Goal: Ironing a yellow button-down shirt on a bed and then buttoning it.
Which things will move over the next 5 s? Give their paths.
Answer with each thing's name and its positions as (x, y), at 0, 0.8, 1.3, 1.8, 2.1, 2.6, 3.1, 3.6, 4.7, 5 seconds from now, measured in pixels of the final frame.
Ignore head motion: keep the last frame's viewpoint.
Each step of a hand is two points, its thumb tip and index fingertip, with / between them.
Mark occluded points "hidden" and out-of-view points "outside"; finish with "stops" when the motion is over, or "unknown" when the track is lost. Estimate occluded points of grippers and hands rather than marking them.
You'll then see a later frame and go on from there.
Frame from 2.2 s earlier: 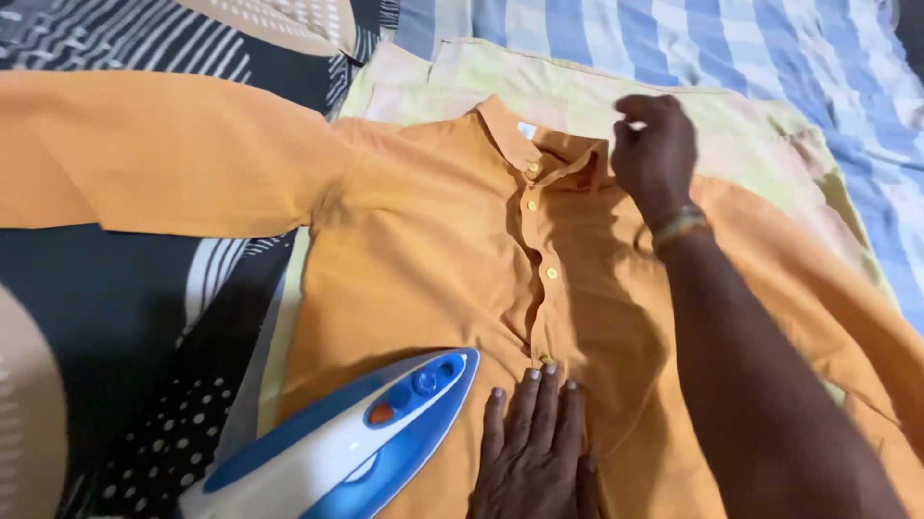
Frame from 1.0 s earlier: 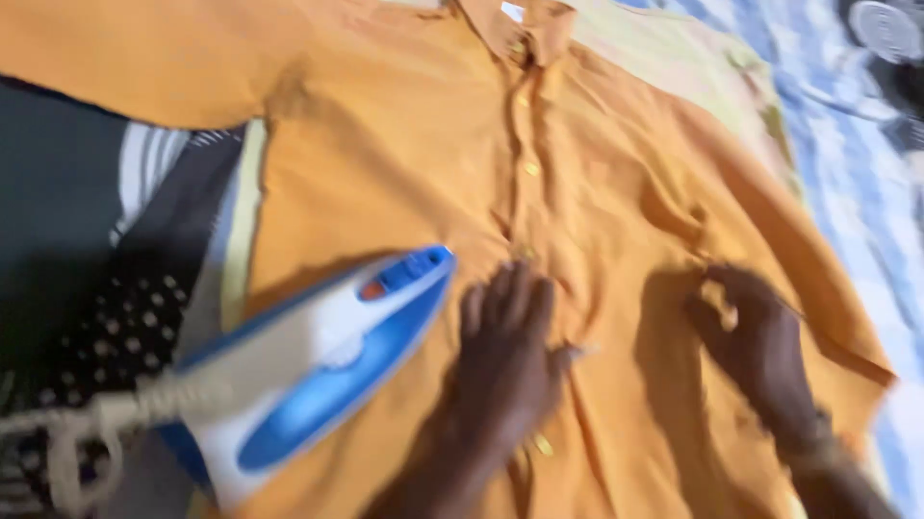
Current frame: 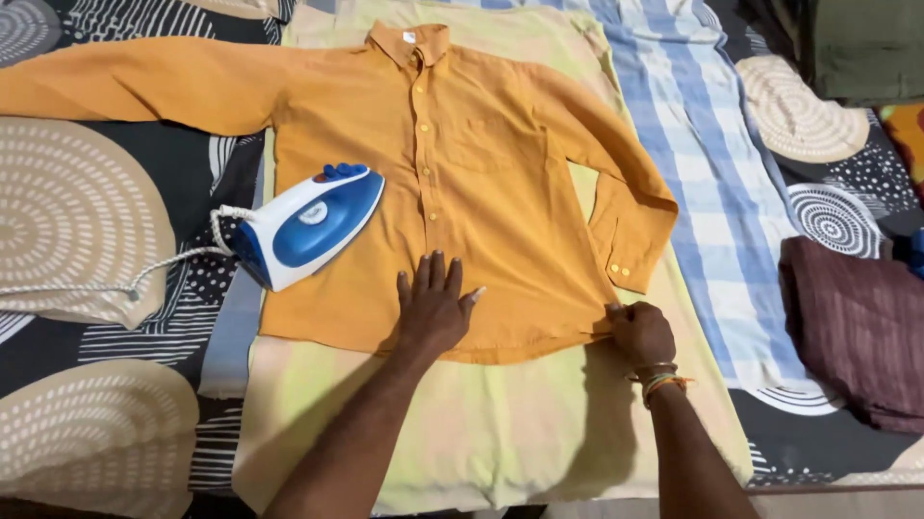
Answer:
blue and white corded iron: (305, 225) (305, 225) (310, 221) (322, 289) (341, 303) (336, 277) (342, 285) (340, 293) (377, 303) (340, 306)
yellow-orange button-down shirt: (430, 195) (415, 204) (412, 194) (397, 202) (402, 205) (413, 210) (413, 210) (428, 219) (429, 209) (431, 202)
left hand: (475, 296)/(453, 262) (281, 314)/(254, 331) (277, 317)/(270, 331) (242, 360)/(237, 375) (244, 369)/(245, 383) (241, 384)/(243, 395) (346, 260)/(316, 242) (343, 281)/(323, 264) (383, 289)/(371, 255) (354, 291)/(327, 234)
right hand: (608, 305)/(621, 320) (542, 298)/(579, 299) (273, 181)/(281, 202) (297, 247)/(298, 270) (303, 270)/(314, 288) (322, 243)/(335, 266) (438, 391)/(432, 367) (431, 390)/(425, 376) (434, 396)/(435, 384) (414, 374)/(415, 363)

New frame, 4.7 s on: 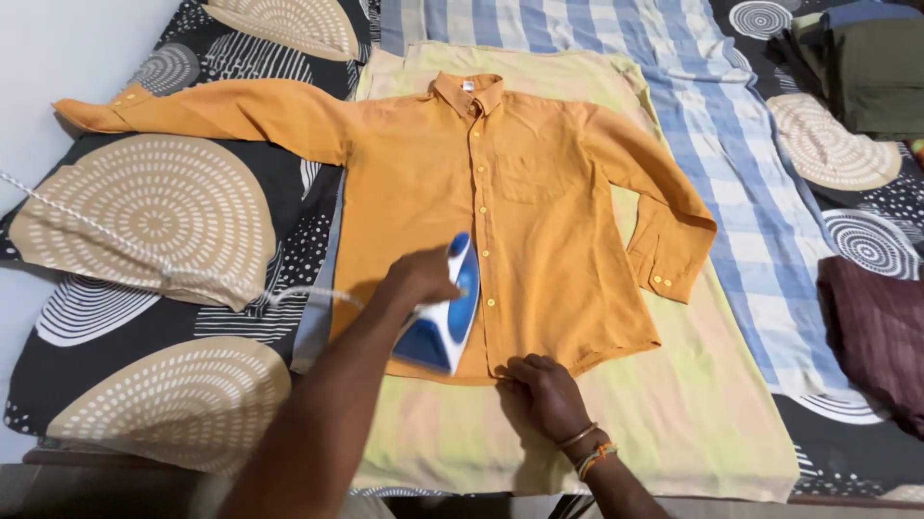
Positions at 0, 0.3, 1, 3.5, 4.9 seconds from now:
blue and white corded iron: (442, 307) (411, 308) (423, 266) (377, 180) (429, 236)
left hand: (456, 291)/(444, 262) (433, 291)/(408, 242) (390, 351)/(374, 320) (388, 342)/(378, 332) (369, 360)/(368, 341)
right hand: (506, 384)/(507, 374) (490, 363)/(490, 354) (408, 239)/(413, 253) (363, 139)/(369, 157) (416, 204)/(421, 223)

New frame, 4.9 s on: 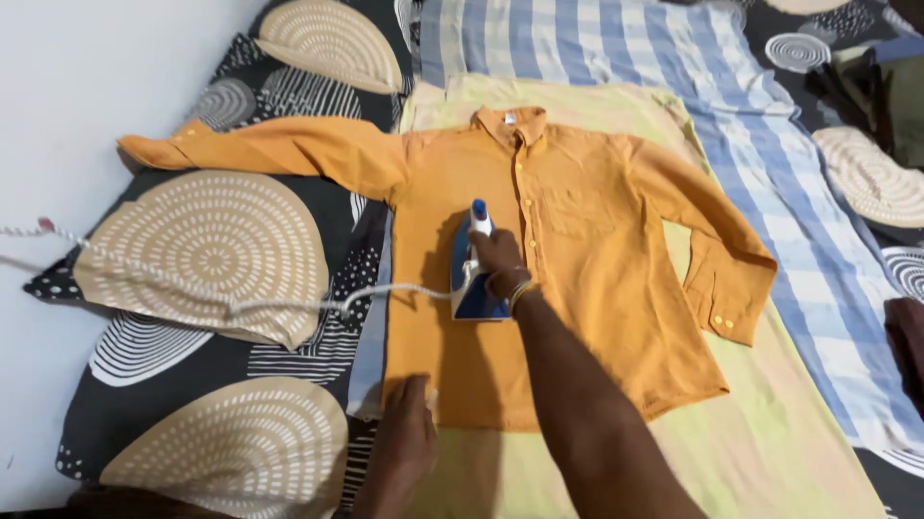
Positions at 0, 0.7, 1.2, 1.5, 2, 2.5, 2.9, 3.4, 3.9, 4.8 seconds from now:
blue and white corded iron: (478, 267) (531, 426) (643, 379) (656, 422) (715, 507) (666, 457) (588, 387) (664, 436) (604, 398) (666, 391)
yellow-orange button-down shirt: (531, 257) (531, 257) (531, 257) (531, 257) (536, 253) (540, 267) (562, 274) stops
left hand: (428, 398)/(426, 378) (454, 392)/(429, 361) (570, 438)/(558, 390) (525, 429)/(508, 393) (414, 381)/(390, 385) (379, 410)/(357, 410) (413, 493)/(406, 495) (533, 445)/(526, 413) (568, 484)/(555, 440) (596, 421)/(577, 380)
right hand: (471, 236)/(473, 255) (533, 398)/(531, 409) (659, 350)/(640, 369) (691, 400)/(671, 428) (739, 482)/(714, 500) (679, 430)/(660, 444) (584, 357)/(572, 373) (653, 400)/(648, 412) (611, 372)/(603, 380) (677, 361)/(667, 374)

